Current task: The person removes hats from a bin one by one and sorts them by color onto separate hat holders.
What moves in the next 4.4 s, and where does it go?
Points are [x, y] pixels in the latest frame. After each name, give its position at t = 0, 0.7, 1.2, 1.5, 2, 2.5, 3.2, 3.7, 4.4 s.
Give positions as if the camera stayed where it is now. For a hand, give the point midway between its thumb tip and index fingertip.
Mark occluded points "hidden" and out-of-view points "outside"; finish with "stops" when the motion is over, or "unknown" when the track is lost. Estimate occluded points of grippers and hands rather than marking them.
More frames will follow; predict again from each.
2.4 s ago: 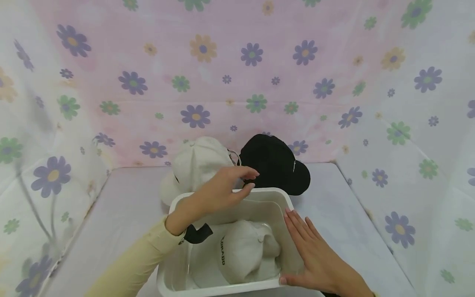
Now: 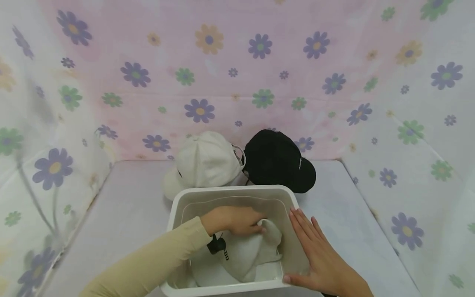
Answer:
white baseball cap with black lettering: [241, 251] [239, 254] [239, 255] [238, 255] [240, 252] [239, 239] [229, 169] [192, 139] [202, 141]
left hand: [259, 230] [253, 230] [254, 239] [248, 247] [250, 234] [244, 216] [218, 146] [185, 118] [198, 115]

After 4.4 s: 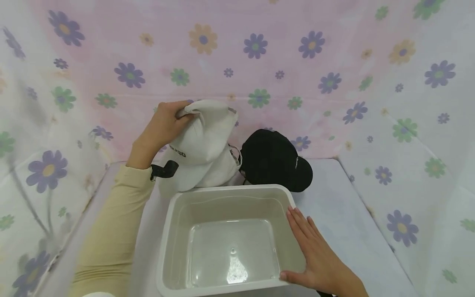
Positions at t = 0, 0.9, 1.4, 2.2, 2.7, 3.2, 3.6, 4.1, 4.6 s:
white baseball cap with black lettering: [198, 142] [201, 153] [201, 158] [201, 161] [200, 160] [196, 159] stops
left hand: [193, 115] [204, 126] [203, 129] [209, 141] [202, 138] [174, 136] [155, 152] [147, 162] [153, 172]
right hand: [278, 242] [280, 243] [280, 243] [278, 242] [278, 242] [275, 229] [246, 150] [224, 137] [220, 142]

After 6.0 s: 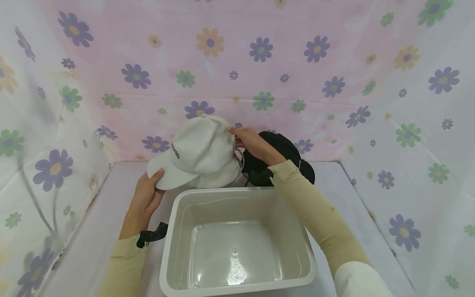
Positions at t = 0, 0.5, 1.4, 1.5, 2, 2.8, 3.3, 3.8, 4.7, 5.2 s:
white baseball cap with black lettering: [197, 149] [200, 149] [201, 162] stops
left hand: [159, 165] [159, 159] [162, 176] [161, 173] [166, 175] [168, 176] [168, 178] [166, 174] stops
right hand: [222, 132] [217, 136] [214, 153] [215, 148] [215, 150] [218, 159] [218, 164] [218, 163] [220, 171] [219, 166]

